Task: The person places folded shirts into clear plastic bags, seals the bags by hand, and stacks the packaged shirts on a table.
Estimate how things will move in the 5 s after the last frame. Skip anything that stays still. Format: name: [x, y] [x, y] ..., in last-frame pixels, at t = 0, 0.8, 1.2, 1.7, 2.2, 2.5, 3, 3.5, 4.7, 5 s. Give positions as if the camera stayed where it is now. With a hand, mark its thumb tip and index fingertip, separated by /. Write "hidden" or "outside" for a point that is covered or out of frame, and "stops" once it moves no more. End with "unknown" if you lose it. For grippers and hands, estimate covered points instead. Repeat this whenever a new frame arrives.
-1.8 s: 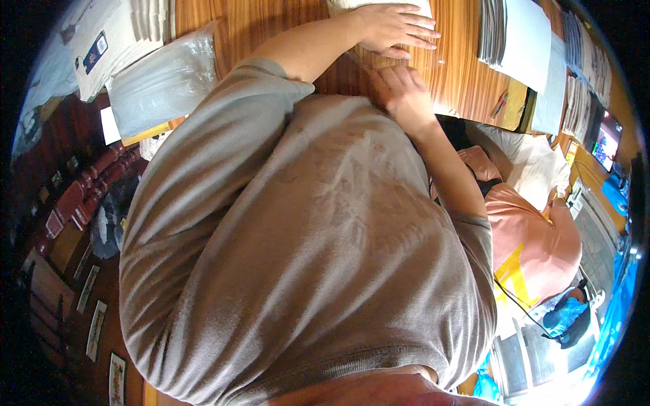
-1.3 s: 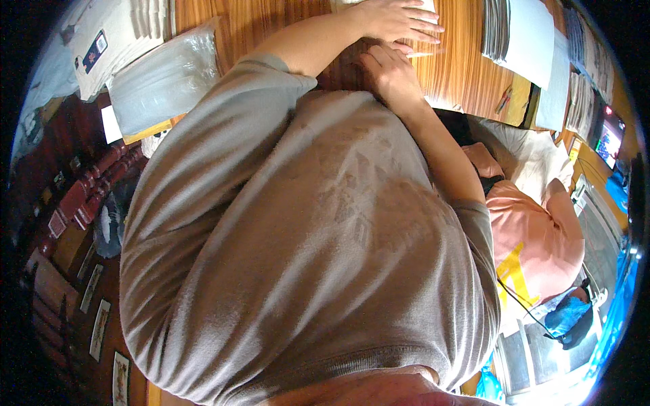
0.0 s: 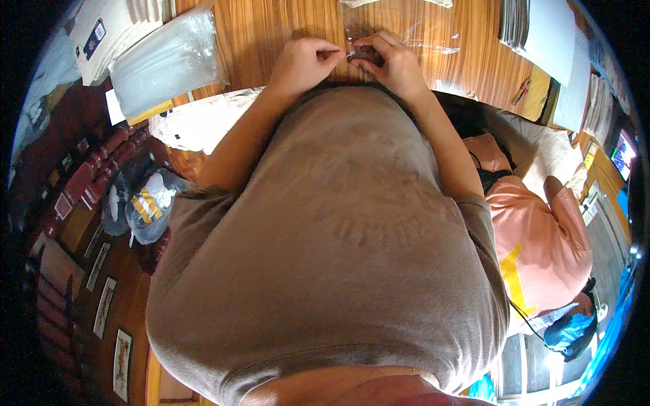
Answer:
cream shirt in clear plastic bag: [398, 8] [395, 8] [394, 6] [394, 5] [393, 5] outside outside outside outside [374, 3]
left hand: [344, 54]/[341, 46] [315, 76]/[309, 76] [330, 73]/[319, 71] [343, 59]/[339, 56] [306, 92]/[298, 88] [320, 87]/[309, 62] [360, 83]/[382, 48] [428, 58]/[449, 52] [374, 46]/[393, 24] [415, 57]/[434, 38]
right hand: [358, 62]/[359, 45] [353, 61]/[355, 46] [356, 64]/[356, 46] [357, 61]/[356, 45] [356, 63]/[354, 49] [374, 75]/[366, 64] [435, 72]/[434, 54] [446, 74]/[445, 65] [443, 67]/[446, 60] [437, 72]/[440, 65]

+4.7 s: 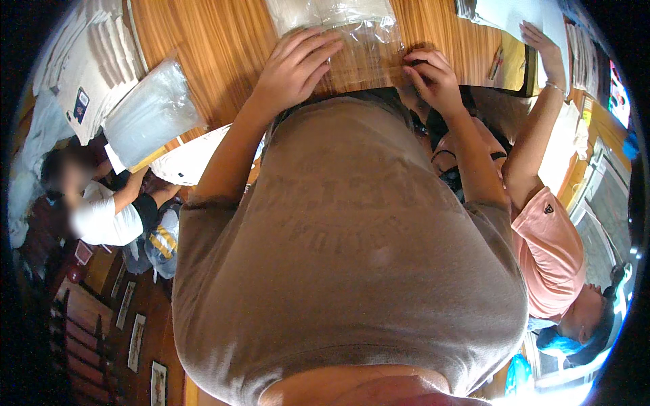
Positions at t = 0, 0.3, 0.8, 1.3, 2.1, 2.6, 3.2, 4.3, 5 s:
cream shirt in clear plastic bag: [331, 14] [327, 20] [332, 24] [339, 24] [335, 26] outside outside outside [306, 16]
left hand: [329, 69]/[342, 43] [376, 68]/[393, 44] [387, 84]/[409, 64] [383, 89]/[408, 78] [297, 108]/[312, 91] [281, 4]/[289, 11] outside outside [336, 6]/outside
right hand: [407, 72]/[409, 64] [404, 77]/[406, 70] [406, 83]/[410, 78] [419, 95]/[424, 93] [390, 99]/[383, 85] outside/[384, 1] outside outside outside

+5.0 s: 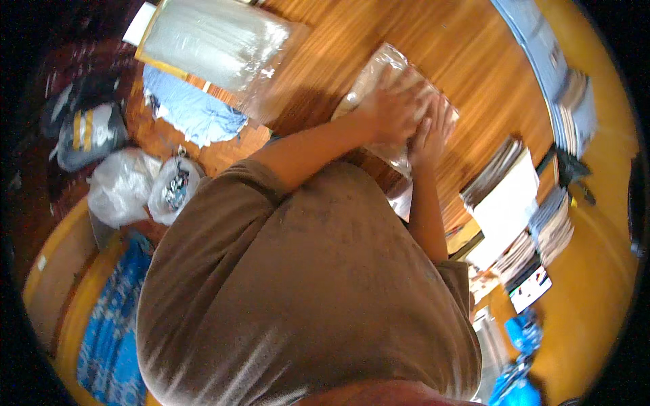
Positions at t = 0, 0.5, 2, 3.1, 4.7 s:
cream shirt in clear plastic bag: [394, 107] [426, 123] [395, 133] [405, 88] hidden
left hand: [419, 123]/[430, 95] [373, 75]/[381, 54] [374, 98]/[372, 84] [399, 30]/[379, 6] [337, 100]/[337, 93]
right hand: [428, 117]/[437, 97] [444, 174]/[450, 172] [376, 173]/[404, 137] [414, 125]/[445, 125] outside

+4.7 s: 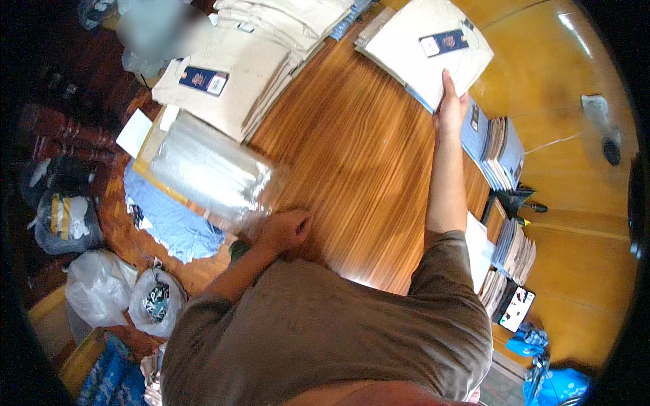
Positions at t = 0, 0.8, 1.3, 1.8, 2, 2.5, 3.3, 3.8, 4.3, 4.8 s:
cream shirt in clear plastic bag: [431, 49] [406, 38] [401, 32] stops
folded cream shirt with navy tag: [223, 81] [223, 81] [223, 81] [226, 70] [223, 67] [300, 126] [360, 238] [358, 238] [362, 236] [359, 231]
left hand: [310, 221]/[308, 215] [314, 235]/[309, 226] [310, 241]/[319, 226] [199, 71]/[182, 68] [185, 69]/[166, 68] [284, 139]/[313, 117] [325, 215]/[323, 212] [321, 213]/[319, 210] [293, 255]/[290, 250] [311, 247]/[303, 246]
right hand: [440, 74]/[445, 70] [388, 43]/[391, 28] [346, 102]/[345, 98] [259, 64]/[266, 64] [244, 61]/[261, 55] [326, 131]/[336, 122] [355, 253]/[359, 236] [386, 233]/[397, 223] [394, 233]/[410, 228] [370, 262]/[370, 260]

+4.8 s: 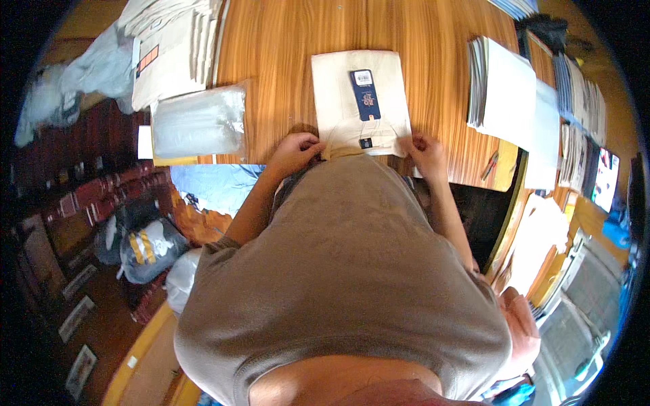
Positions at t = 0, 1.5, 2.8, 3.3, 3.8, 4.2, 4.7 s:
clear plastic bag: hidden hidden [217, 80] [192, 89] [356, 59] [452, 69] [395, 39]
stack of clear plastic bags: [200, 123] [198, 124] [201, 137] [210, 136] [206, 136] [187, 139] [212, 116]
left hand: [325, 144]/[320, 147] [212, 152]/[178, 125] [219, 93]/[205, 74] [233, 101]/[223, 71] [234, 115]/[222, 74] [187, 142]/[170, 121] [258, 125]/[262, 107]
right hand: [403, 138]/[407, 137] [194, 98]/[197, 84] [189, 72]/[203, 62] [176, 40]/[186, 26] unknown

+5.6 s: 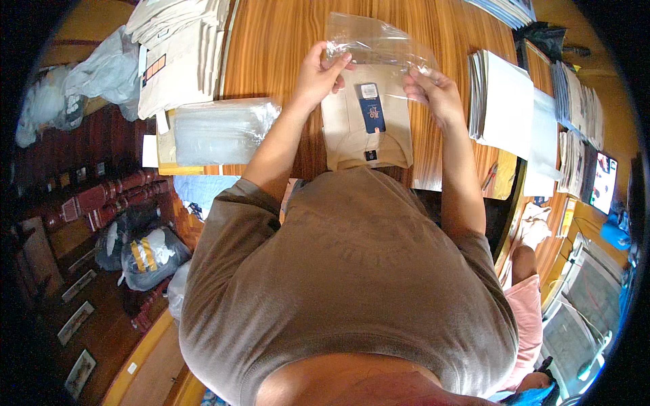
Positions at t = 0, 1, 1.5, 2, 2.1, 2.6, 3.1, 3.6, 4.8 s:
folded cream shirt with navy tag: [367, 117] [370, 122] [369, 123] [372, 126] [373, 122] [372, 122] [370, 116] [355, 89] [393, 133]
clear plastic bag: [376, 49] [366, 49] [372, 66] [374, 90] [375, 93] [375, 94] [372, 107] [360, 93] [392, 127]
left hand: [348, 59]/[346, 59] [333, 82]/[326, 82] [332, 100]/[326, 98] [333, 136]/[325, 131] [338, 137]/[333, 130] [331, 133]/[330, 127] [350, 160]/[346, 150] [395, 166]/[394, 159] [349, 69]/[362, 66]
right hand: [413, 73]/[405, 74] [412, 78]/[412, 79] [411, 108]/[411, 105] [406, 137]/[413, 134] [399, 142]/[404, 138] [410, 144]/[412, 137] [408, 168]/[407, 169] [382, 110]/[381, 121] [426, 144]/[443, 128]

